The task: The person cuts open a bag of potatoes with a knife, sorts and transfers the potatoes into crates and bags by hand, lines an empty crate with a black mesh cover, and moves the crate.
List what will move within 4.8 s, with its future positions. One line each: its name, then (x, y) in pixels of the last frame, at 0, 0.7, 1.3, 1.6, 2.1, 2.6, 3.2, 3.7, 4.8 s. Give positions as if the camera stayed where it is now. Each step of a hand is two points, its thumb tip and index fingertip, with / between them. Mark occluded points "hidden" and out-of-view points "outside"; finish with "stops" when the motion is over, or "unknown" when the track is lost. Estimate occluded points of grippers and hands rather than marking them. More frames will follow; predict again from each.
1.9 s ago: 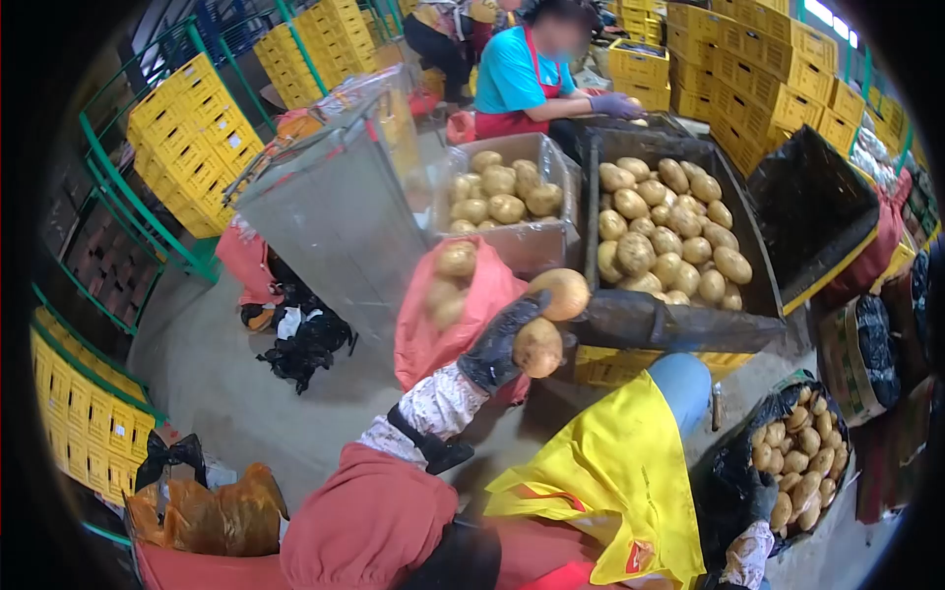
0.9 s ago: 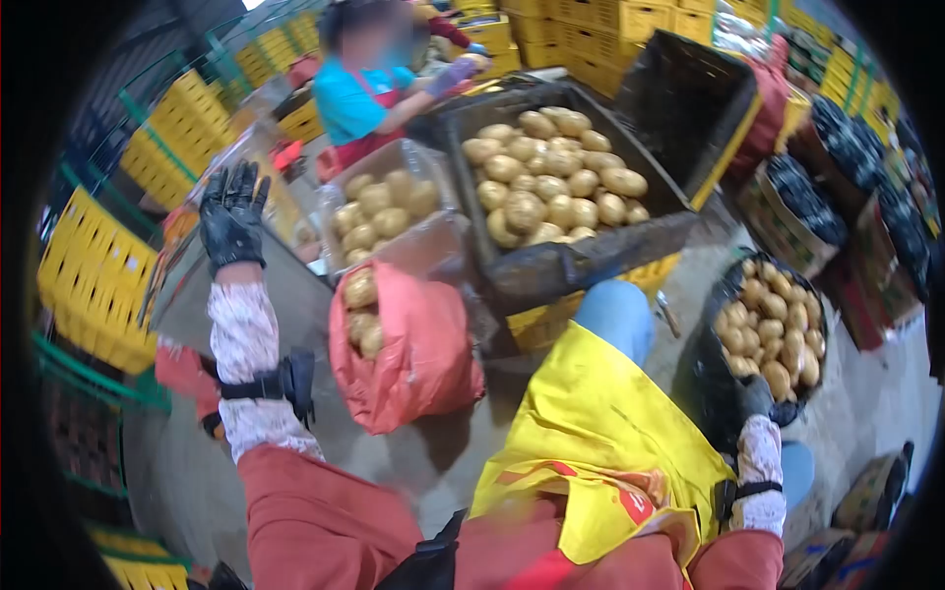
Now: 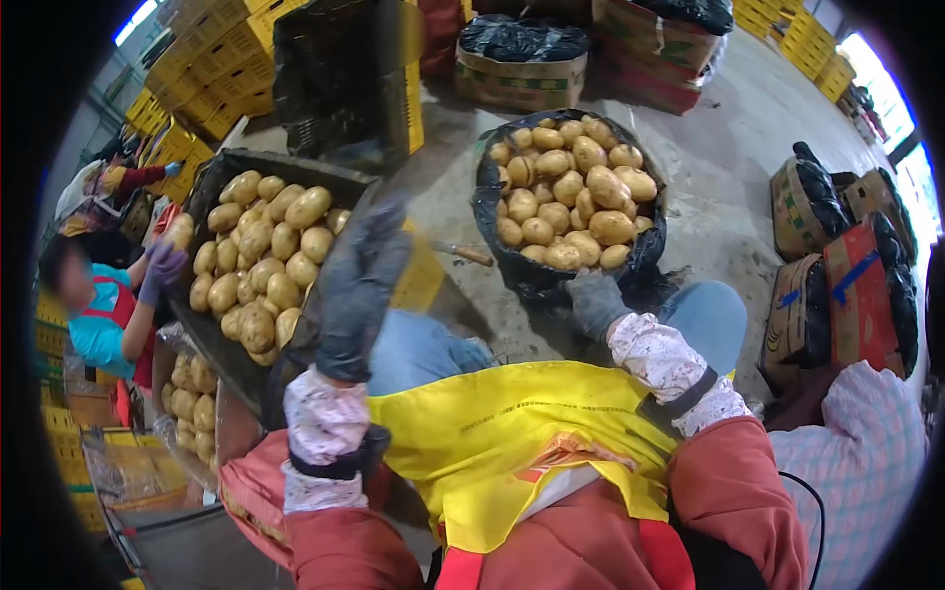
large golden potato: (611, 227) (608, 227) (524, 232) (513, 241) (525, 269) (514, 282) (407, 226) (515, 278) (508, 285)
oval yellow potato: (582, 248) (582, 248) (576, 248) (573, 248) (568, 214) (523, 228) hidden hidden hidden
long yellow potato: (607, 187) (607, 187) (607, 187) (607, 187) (607, 187) (607, 187) (601, 180) (529, 225) (526, 229)
left hand: (408, 239)/(402, 199) (513, 230)/(511, 219) (510, 205)/(528, 211) (485, 212)/(511, 220) (518, 236)/(534, 227) (508, 222)/(528, 227) (366, 205)/(403, 183) (507, 217)/(526, 229) (501, 214)/(534, 232)
right hand: (559, 306)/(569, 292) (606, 238)/(611, 219) (578, 222)/(567, 186) (580, 251)/(572, 226) (570, 226)/(565, 202) (558, 183)/(532, 196) (598, 199)/(605, 165) (535, 244)/(522, 174) (557, 208)/(541, 199)

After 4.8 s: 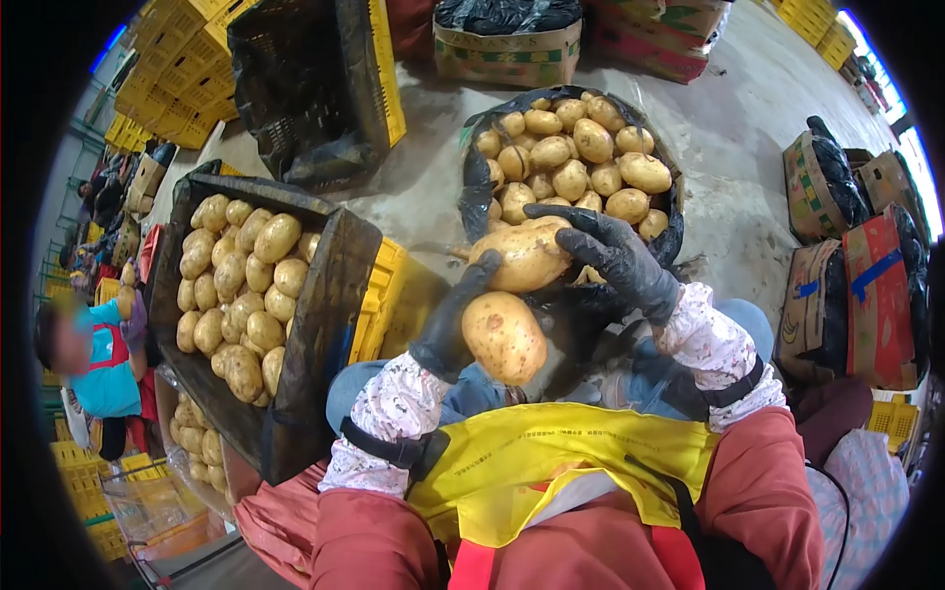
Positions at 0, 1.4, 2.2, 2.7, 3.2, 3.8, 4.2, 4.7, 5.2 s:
large golden potato: (503, 338) (523, 253) (345, 365) (295, 548) hidden hidden hidden hidden hidden
long yellow potato: (523, 254) (614, 251) stops
oval yellow potato: hidden hidden hidden hidden hidden hidden hidden (568, 185) (529, 206)
left hand: (489, 250)/(533, 261) (483, 246)/(513, 235) (291, 384)/(338, 317) (276, 554)/(277, 525) unknown
right hand: (561, 238)/(539, 219) (564, 219)/(528, 231) (539, 301)/(537, 274) (557, 277)/(563, 261) (569, 276)/(567, 262) (557, 289)/(559, 277) (554, 251)/(557, 248) (538, 178)/(580, 166) (532, 237)/(524, 180)

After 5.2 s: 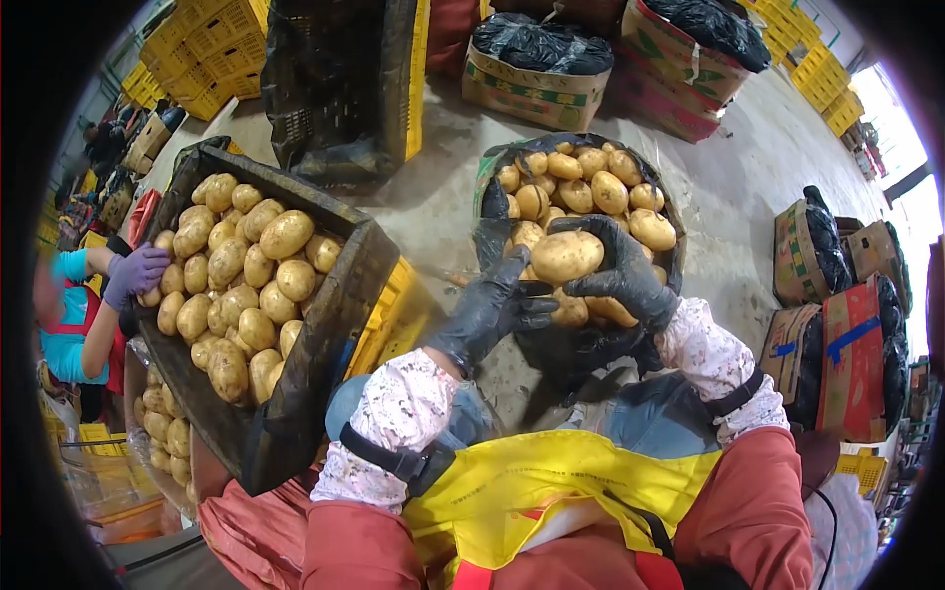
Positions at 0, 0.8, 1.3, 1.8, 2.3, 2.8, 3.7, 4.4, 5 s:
oval yellow potato: (567, 255) (549, 290) (296, 219) hidden hidden hidden hidden hidden hidden
oval yellow potato: hidden hidden hidden (626, 261) (614, 249) (557, 278) (342, 253) hidden hidden
oval yellow potato: hidden hidden hidden hidden hidden hidden hidden (546, 272) (534, 244)
left hand: (527, 253)/(542, 256) (553, 300)/(548, 266) (293, 236)/(331, 194) (489, 245)/(495, 220) (534, 276)/(538, 262) (565, 315)/(541, 230) (473, 241)/(500, 214) (507, 255)/(514, 246) (503, 261)/(505, 247)
right hand: (567, 285)/(564, 229) (574, 284)/(548, 269) (634, 238)/(627, 225) (622, 264)/(626, 252) (601, 276)/(597, 221) (576, 308)/(560, 259) (648, 277)/(651, 275) (555, 268)/(552, 251) (533, 249)/(533, 235)

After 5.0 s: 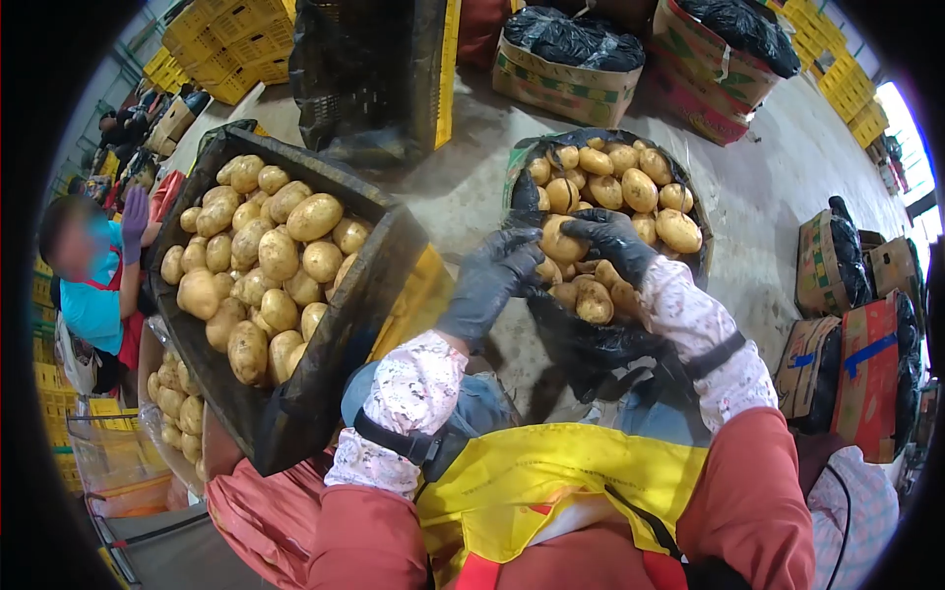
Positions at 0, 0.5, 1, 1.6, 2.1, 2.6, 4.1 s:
oval yellow potato: (564, 237) (517, 237) (292, 247) hidden hidden hidden hidden
left hand: (534, 252)/(537, 238) (535, 248)/(520, 221) (413, 217)/(404, 190) (506, 220)/(473, 174) (536, 241)/(530, 223) (574, 288)/(571, 266) (566, 266)/(543, 219)
right hand: (563, 242)/(563, 228) (572, 245)/(550, 268) (572, 223)/(571, 220) (553, 242)/(563, 226) (577, 217)/(576, 196) (560, 238)/(571, 223) (591, 238)/(573, 204)

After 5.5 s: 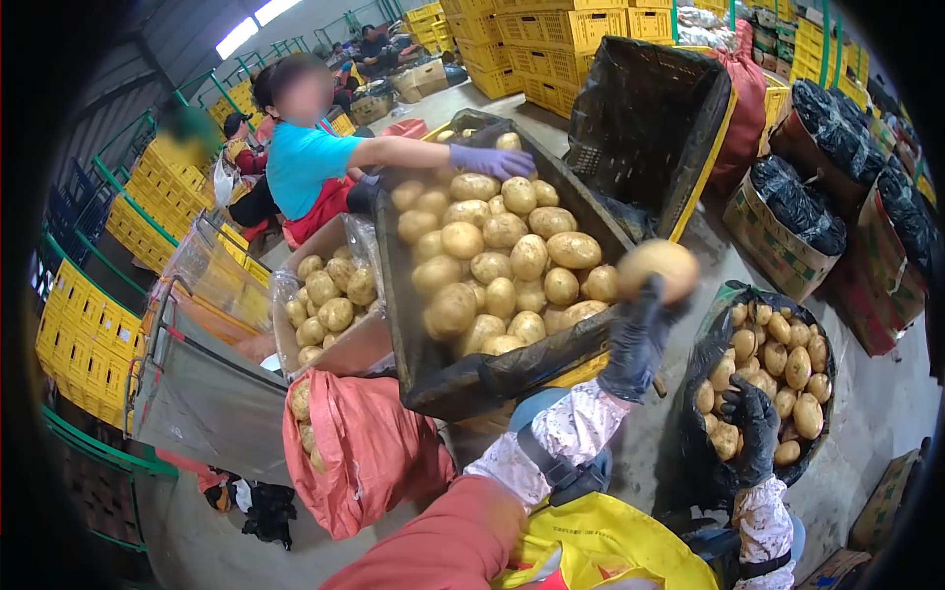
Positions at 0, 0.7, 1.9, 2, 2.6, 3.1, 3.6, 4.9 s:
large yellow potato: (657, 271) (510, 316) stops
plump yellow potato: hidden hidden (725, 381) (725, 379) (717, 394) (531, 280) stops
left hand: (653, 282)/(666, 262) (742, 410)/(752, 397) (746, 403)/(747, 351) (746, 403)/(748, 340) (738, 424)/(744, 368) (679, 296)/(686, 279) (735, 355)/(736, 343) (745, 425)/(750, 366)
right hand: (747, 394)/(738, 382) (747, 360)/(767, 343) (746, 410)/(761, 365) (751, 408)/(767, 366) (750, 395)/(746, 379) (767, 388)/(770, 387) (750, 381)/(755, 370) (756, 406)/(736, 392)

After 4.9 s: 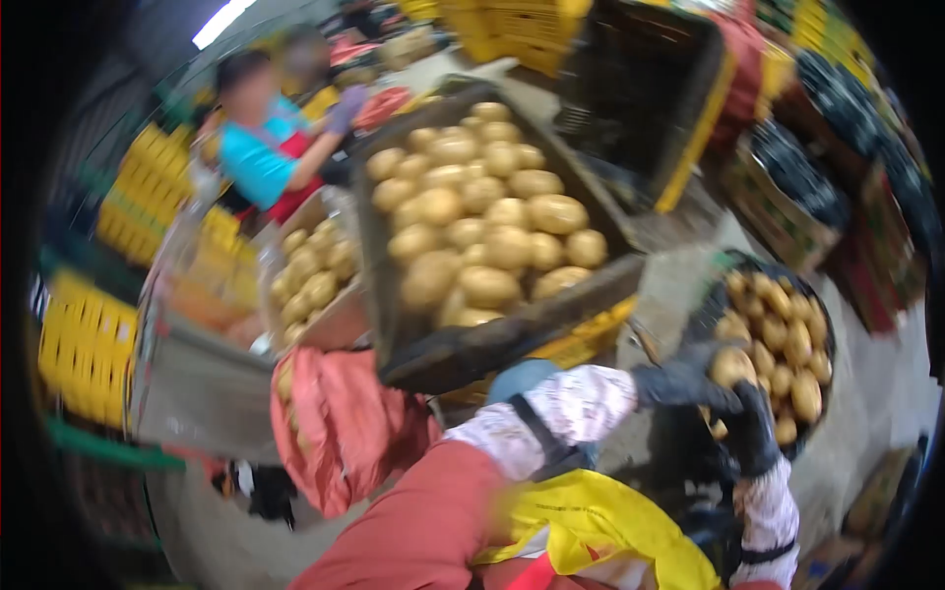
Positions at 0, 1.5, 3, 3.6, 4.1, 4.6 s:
oval yellow potato: (732, 369) (424, 449) hidden hidden hidden hidden
oval yellow potato: hidden hidden hidden (726, 347) (741, 334) (709, 376)
left hand: (737, 408)/(745, 342) (404, 452)/(430, 425) (637, 375)/(658, 348) (718, 311)/(726, 305) (715, 324)/(721, 318) (719, 345)/(724, 351)
right hand: (750, 387)/(729, 370) (698, 434)/(714, 424) (700, 428)/(714, 433) (718, 354)/(742, 334) (741, 338)/(742, 322) (771, 382)/(775, 391)

